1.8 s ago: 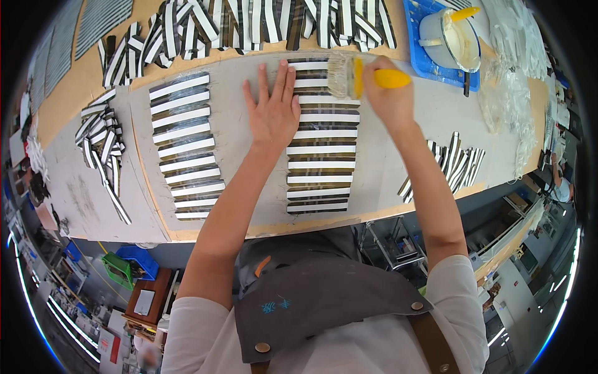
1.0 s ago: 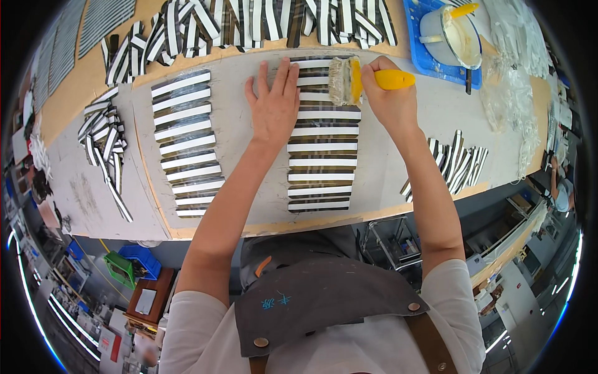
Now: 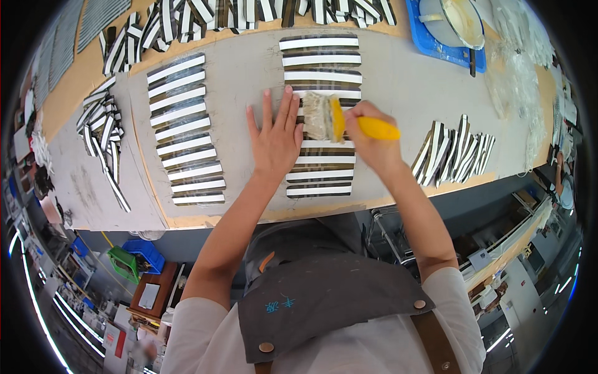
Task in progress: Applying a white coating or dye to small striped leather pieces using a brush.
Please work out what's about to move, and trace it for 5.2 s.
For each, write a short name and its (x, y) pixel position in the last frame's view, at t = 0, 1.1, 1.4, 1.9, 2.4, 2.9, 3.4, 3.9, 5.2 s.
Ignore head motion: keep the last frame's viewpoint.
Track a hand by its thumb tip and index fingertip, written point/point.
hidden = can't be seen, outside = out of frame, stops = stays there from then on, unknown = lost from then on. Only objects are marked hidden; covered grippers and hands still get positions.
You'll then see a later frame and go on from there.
yellow-handled paint brush: (344, 122) (337, 144) (344, 142) (355, 131) (357, 109) (369, 133) (345, 157) (342, 150) (361, 185)
right hand: (355, 114)/(359, 120) (349, 137)/(356, 147) (358, 136)/(362, 144) (364, 121)/(371, 130) (358, 96)/(363, 105) (369, 123)/(371, 132) (347, 149)/(352, 156) (350, 143)/(358, 150) (354, 181)/(356, 185)

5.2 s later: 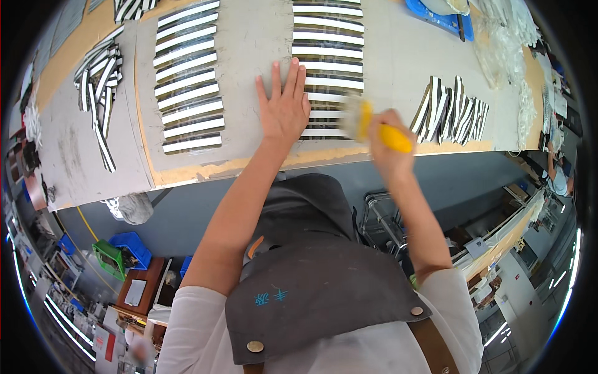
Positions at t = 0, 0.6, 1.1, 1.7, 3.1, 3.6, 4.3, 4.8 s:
yellow-handled paint brush: (372, 125) (344, 132) (369, 131) (371, 112) (343, 0) outside (178, 5) (168, 8)
left hand: (303, 95)/(302, 67) (302, 93)/(303, 66) (301, 92)/(301, 65) (297, 100)/(295, 77) (236, 42)/(217, 31) (246, 25)/(218, 20) (255, 17)/(228, 19) (257, 16)/(226, 16)
right hand: (365, 121)/(367, 125) (360, 131)/(362, 134) (375, 124)/(378, 130) (370, 105)/(378, 114) outside outside (164, 5)/(168, 8) (163, 6)/(169, 9)

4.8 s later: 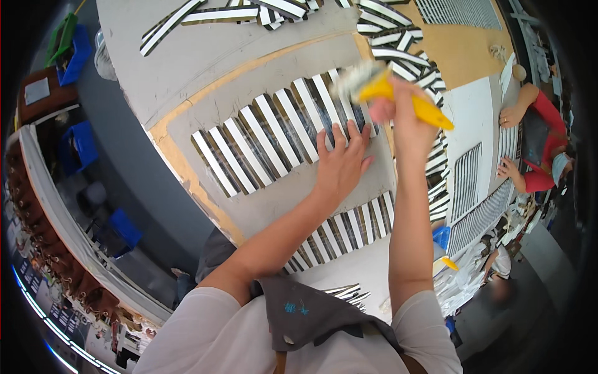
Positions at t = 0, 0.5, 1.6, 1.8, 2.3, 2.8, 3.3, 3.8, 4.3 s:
yellow-handled paint brush: (385, 92) (362, 77) (343, 71) (341, 65) (348, 63) (427, 77) (465, 139) (495, 211) (476, 210)
bunch of striped leather strips: (333, 108) (333, 108) (333, 108) (333, 108) (333, 108) (342, 105) (355, 99) (481, 123) (439, 129)
left hand: (368, 159)/(366, 132) (371, 162)/(366, 137) (377, 163)/(373, 133) (377, 162)/(370, 135) (376, 161)/(373, 133) (371, 156)/(372, 130) (362, 144)/(380, 119) (446, 161)/(477, 149) (405, 177)/(423, 172)
right hand: (390, 88)/(383, 89) (368, 78)/(363, 75) (348, 74)/(343, 73) (346, 68)/(342, 65) (360, 61)/(354, 58) (443, 84)/(432, 72) (484, 155)/(475, 137) (500, 230)/(498, 213) (484, 230)/(480, 213)

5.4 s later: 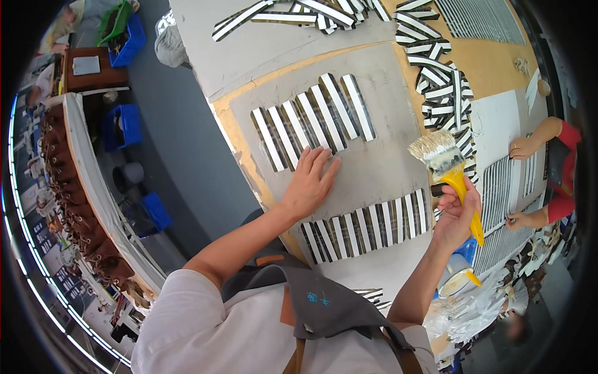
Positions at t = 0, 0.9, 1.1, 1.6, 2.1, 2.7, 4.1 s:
yellow-handled paint brush: (452, 178) (394, 133) (379, 121) (354, 95) (347, 77) (345, 79) (307, 98)
left hand: (328, 178)/(337, 159) (361, 163)/(350, 137) (363, 165)/(352, 140) (363, 168)/(357, 142) (365, 170)/(359, 143) (364, 172)/(357, 146) (369, 173)/(363, 151)
right hand: (472, 192)/(463, 175) (413, 137)/(406, 125) (389, 121)/(383, 112) (357, 82)/(354, 79) (354, 78)/(350, 75) (344, 81)/(341, 82) (313, 97)/(310, 95)

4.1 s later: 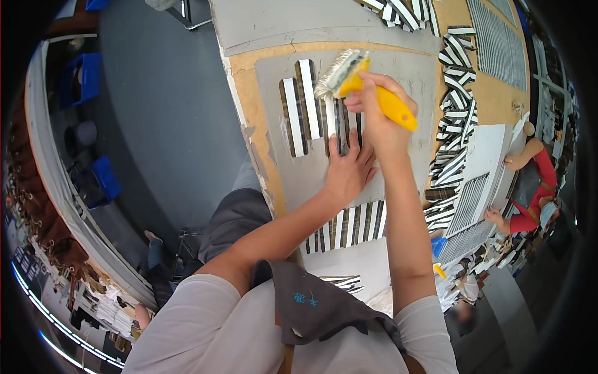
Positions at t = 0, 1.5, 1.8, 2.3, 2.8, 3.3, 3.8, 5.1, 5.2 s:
yellow-handled paint brush: (359, 86) (420, 82) (363, 96) (352, 105) (392, 82) (458, 164) (459, 215) (463, 203) (463, 203)
bunch of striped leather strips: (348, 114) (348, 114) (348, 114) (348, 114) (348, 114) (366, 107) (410, 112) (458, 103) (457, 103)
left hand: (373, 167)/(372, 146) (369, 164)/(375, 137) (367, 164)/(374, 144) (368, 163)/(373, 137) (369, 161)/(377, 139) (362, 155)/(382, 139) (416, 124)/(423, 95) (430, 101)/(441, 110) (431, 101)/(442, 107)
right hand: (368, 88)/(360, 83) (433, 83)/(422, 78) (370, 87)/(362, 85) (352, 100)/(348, 97) (403, 88)/(395, 80) (472, 179)/(466, 166) (465, 229)/(464, 216) (465, 218)/(462, 207) (464, 218)/(461, 207)

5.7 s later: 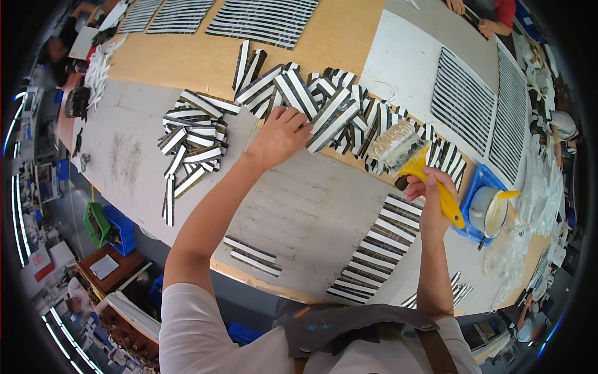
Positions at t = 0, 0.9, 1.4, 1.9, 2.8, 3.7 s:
yellow-handled paint brush: (417, 167) (391, 111) (414, 97) (411, 166) (295, 250) (302, 240)
striped leather strip: hidden (301, 69) (275, 28) (204, 105) stops
left hand: (304, 139)/(310, 128) (321, 72)/(319, 69) (249, 54)/(250, 55) (207, 170)/(215, 170) (301, 256)/(283, 244) (236, 221)/(235, 221)
right hand: (431, 176)/(423, 168) (366, 128)/(380, 123) (376, 113)/(399, 109) (417, 186)/(416, 165) (307, 255)/(298, 241) (317, 250)/(309, 238)

